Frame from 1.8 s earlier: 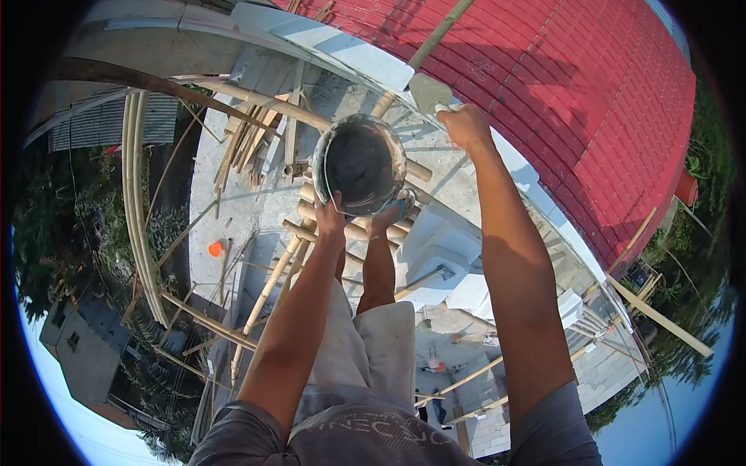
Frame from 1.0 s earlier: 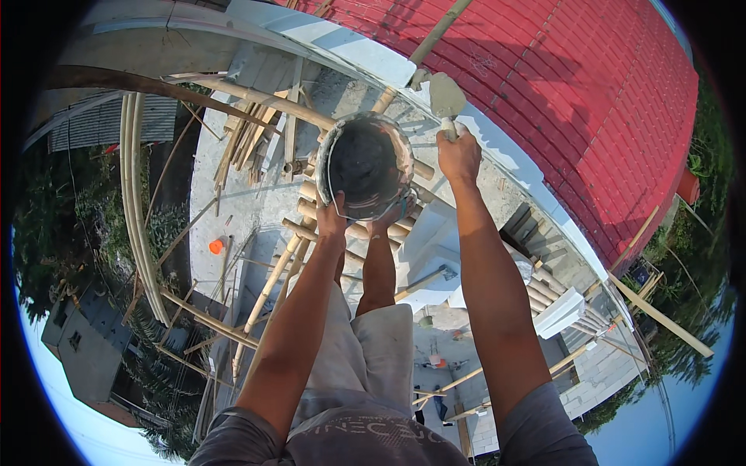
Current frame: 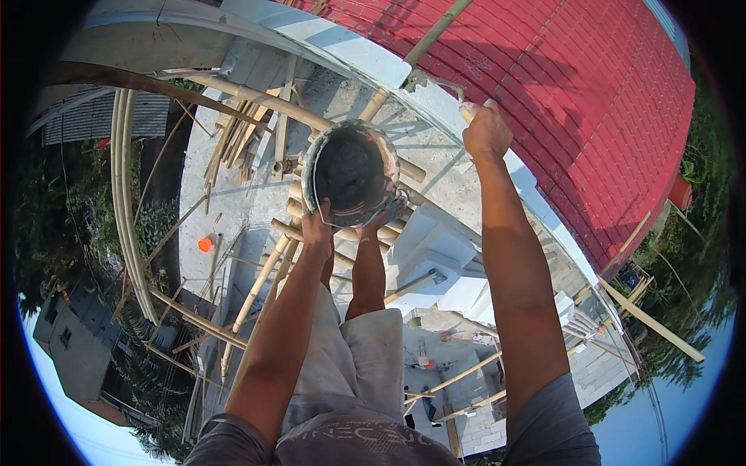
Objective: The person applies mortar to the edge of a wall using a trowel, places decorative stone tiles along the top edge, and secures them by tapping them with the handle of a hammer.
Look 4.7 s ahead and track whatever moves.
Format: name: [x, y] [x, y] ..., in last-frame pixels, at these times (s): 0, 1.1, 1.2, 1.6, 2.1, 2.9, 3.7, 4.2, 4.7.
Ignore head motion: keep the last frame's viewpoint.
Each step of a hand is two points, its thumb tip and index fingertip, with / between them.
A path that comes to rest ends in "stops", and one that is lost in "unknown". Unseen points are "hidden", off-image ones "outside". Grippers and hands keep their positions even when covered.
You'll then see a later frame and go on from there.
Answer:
black mortar bucket: [350, 174] [354, 171] [354, 170] [362, 171] [369, 148] [351, 173] [354, 173] [351, 173] [350, 178]
wooden-handled trowel: [443, 90] [424, 111] [437, 114] [416, 171] [408, 159] [423, 109] [421, 107] [432, 108] [423, 102]
left hand: [328, 196]/[316, 184] [331, 193]/[322, 184] [331, 192]/[322, 183] [337, 185]/[323, 157] [343, 172]/[326, 150] [329, 193]/[315, 181] [334, 194]/[320, 182] [328, 194]/[315, 183] [325, 199]/[314, 188]
right hand: [475, 119]/[473, 111] [417, 143]/[437, 134] [423, 152]/[442, 142] [428, 201]/[434, 179] [425, 204]/[429, 189] [413, 141]/[430, 133] [401, 145]/[422, 129] [411, 140]/[429, 128] [401, 137]/[418, 128]

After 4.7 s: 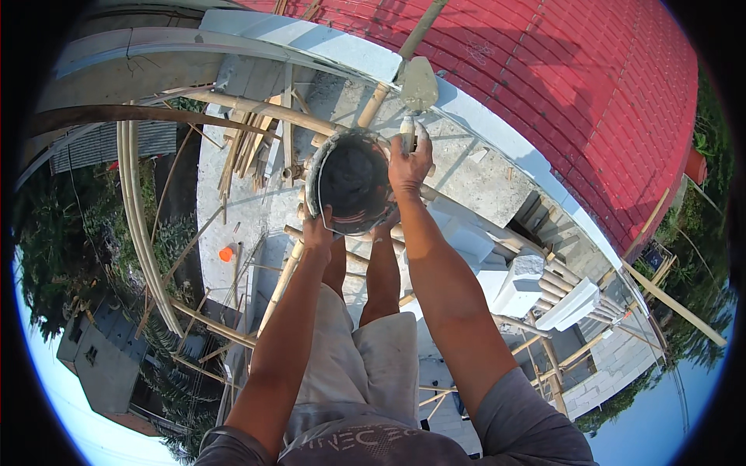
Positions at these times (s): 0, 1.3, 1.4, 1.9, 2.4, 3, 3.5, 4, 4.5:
black mortar bucket: [352, 181] [359, 177] [357, 180] [349, 191] [319, 188] [233, 179] [191, 206] [191, 173] [202, 159]
wooden-handled trowel: [417, 93] [409, 202] [417, 212] [402, 214] [456, 254] [460, 290] [466, 303] [461, 301] [460, 316]
left hand: [329, 204]/[318, 193] [324, 192]/[330, 194] [320, 193]/[329, 194] [314, 201]/[316, 196] [285, 208]/[291, 204] [220, 202]/[230, 194] [179, 233]/[190, 223] [173, 214]/[185, 205] [186, 207]/[198, 199]
right hand: [398, 133]/[415, 121] [431, 240]/[434, 218] [433, 249]/[439, 228] [426, 249]/[417, 253] [457, 284]/[454, 284] [451, 308]/[442, 310] [457, 311]/[443, 314] [455, 305]/[439, 305] [454, 318]/[440, 321]

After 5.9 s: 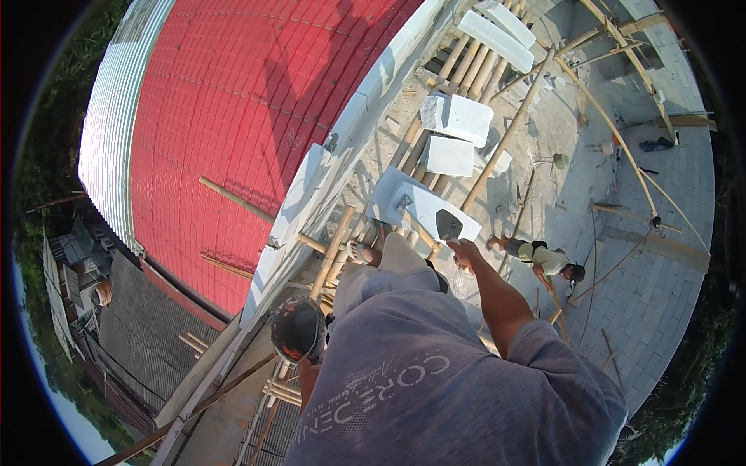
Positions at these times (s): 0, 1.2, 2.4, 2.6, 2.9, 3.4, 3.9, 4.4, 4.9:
black mortar bucket: [298, 330] [282, 303] [283, 292] [287, 294] [295, 298] [305, 306] [311, 303] [335, 306] [336, 303]
wooden-handled trowel: [449, 228] [454, 238] [459, 237] [461, 236] [463, 224] [457, 216] [468, 221] [460, 186] [463, 210]
left hand: [303, 351]/[304, 345] [285, 339]/[286, 334] [283, 313]/[284, 309] [287, 314]/[288, 309] [295, 318]/[295, 314] [303, 323]/[304, 320] [315, 320]/[315, 317] [339, 323]/[341, 321] [341, 320]/[345, 318]
right hand: [445, 237]/[450, 245] [445, 262]/[453, 262] [448, 267]/[456, 265] [451, 262]/[457, 262] [460, 246]/[466, 251] [454, 236]/[461, 244] [469, 235]/[477, 242] [467, 199]/[473, 209] [466, 216]/[473, 227]

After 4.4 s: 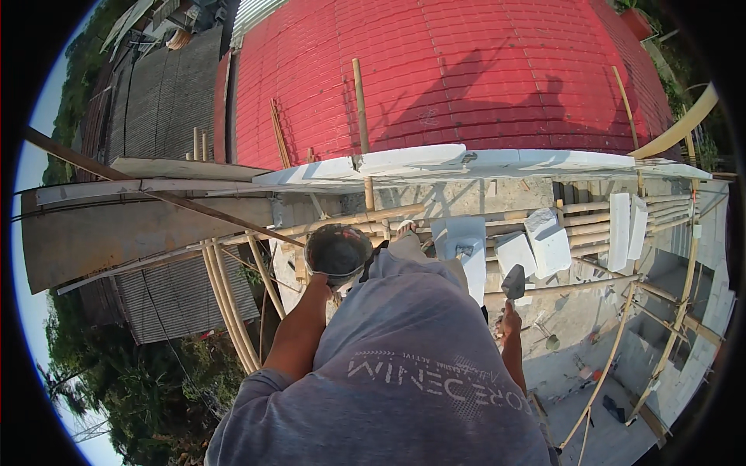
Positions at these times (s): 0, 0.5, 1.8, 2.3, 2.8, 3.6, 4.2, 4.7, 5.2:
black mortar bucket: [338, 252] [338, 250] [345, 240] [360, 224] [346, 223] [345, 222] [334, 218] [356, 247] [358, 272]
wooden-handled trowel: [513, 285] [498, 301] [416, 234] [369, 220] [357, 214] [362, 215] [326, 178] [296, 163] [271, 172]
left hand: [326, 265]/[327, 265] [327, 264]/[330, 267] [324, 260]/[323, 260] [348, 248]/[326, 234] [342, 250]/[332, 248] [340, 248]/[332, 246] [336, 240]/[331, 241] [361, 271]/[356, 273] [362, 291]/[360, 293]
right hand: [507, 298]/[501, 307] [495, 307]/[489, 318] [446, 256]/[450, 241] [382, 223]/[396, 230] [382, 218]/[396, 221] [381, 213]/[393, 209] [345, 180]/[355, 185] [285, 164]/[292, 166] [282, 171]/[284, 166]

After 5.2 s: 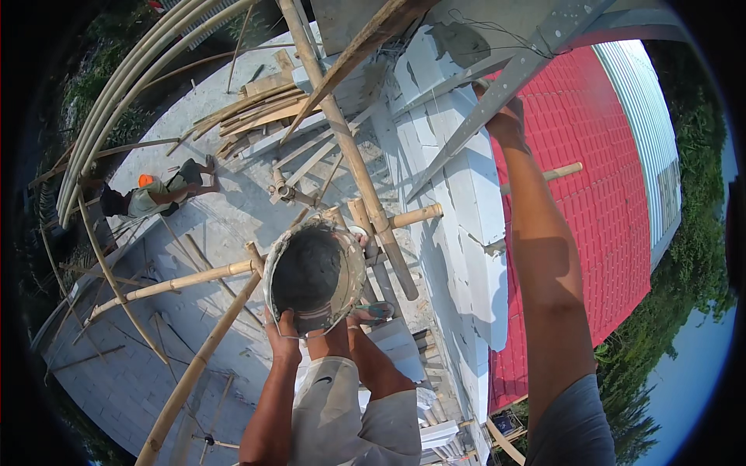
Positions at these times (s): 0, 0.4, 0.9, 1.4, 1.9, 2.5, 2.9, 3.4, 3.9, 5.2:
black mortar bucket: [314, 275] [329, 258] [338, 263] [330, 260] [349, 257] [378, 251] [355, 246] [347, 263] [372, 264] [413, 325]
wooden-handled trowel: [469, 61] [496, 115] [493, 102] [485, 123] [470, 238] [419, 273] [508, 164] [494, 118] [466, 255] [414, 349]
left hand: [290, 308]/[280, 290] [302, 290]/[292, 271] [308, 292]/[299, 271] [301, 288]/[291, 268] [314, 282]/[308, 262] [337, 273]/[333, 247] [315, 271]/[309, 248] [313, 286]/[306, 263] [334, 280]/[330, 256] [396, 318]/[408, 297]
right hand: [477, 88]/[479, 87] [487, 129]/[497, 130] [481, 143]/[493, 136] [480, 148]/[484, 142] [461, 291]/[474, 278] [431, 324]/[429, 319] [501, 218]/[494, 216] [485, 153]/[490, 156] [458, 309]/[463, 297] [409, 360]/[405, 352]

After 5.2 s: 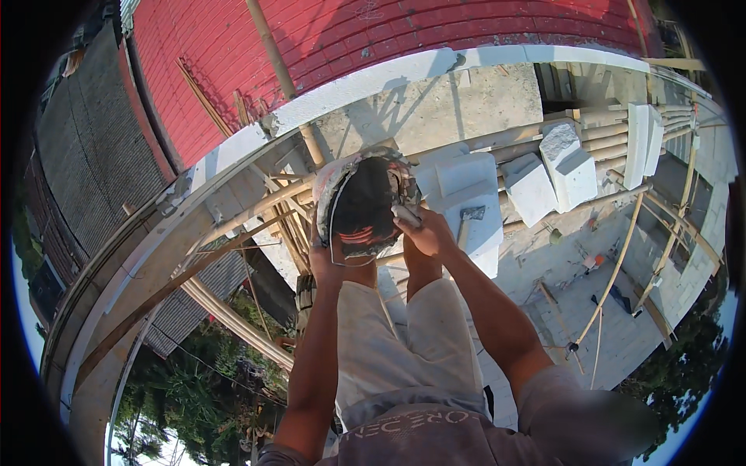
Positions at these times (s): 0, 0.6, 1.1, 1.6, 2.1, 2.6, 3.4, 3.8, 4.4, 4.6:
black mortar bucket: [365, 204] [287, 209] [301, 244] [304, 235] [327, 207] [403, 198] [578, 219] [603, 206] stops
wooden-handled trowel: [396, 204] [230, 199] [192, 181] [211, 173] [360, 207] [426, 217] [619, 249] [622, 215] [621, 223] [621, 223]
left hand: [335, 234]/[325, 216] [302, 241]/[301, 233] [326, 272]/[321, 266] [323, 264]/[315, 257] [307, 240]/[299, 226] [343, 217]/[341, 202] [432, 194]/[416, 165] [369, 215]/[359, 175] [411, 202]/[394, 178] [435, 206]/[418, 174]
right hand: [397, 219]/[406, 209] [326, 183]/[323, 172] [224, 167]/[223, 148] [273, 154]/[281, 153] [373, 225]/[390, 213] [360, 254]/[376, 227] [584, 237]/[578, 232] [604, 205]/[606, 208] [537, 220]/[550, 224] [437, 251]/[456, 247]

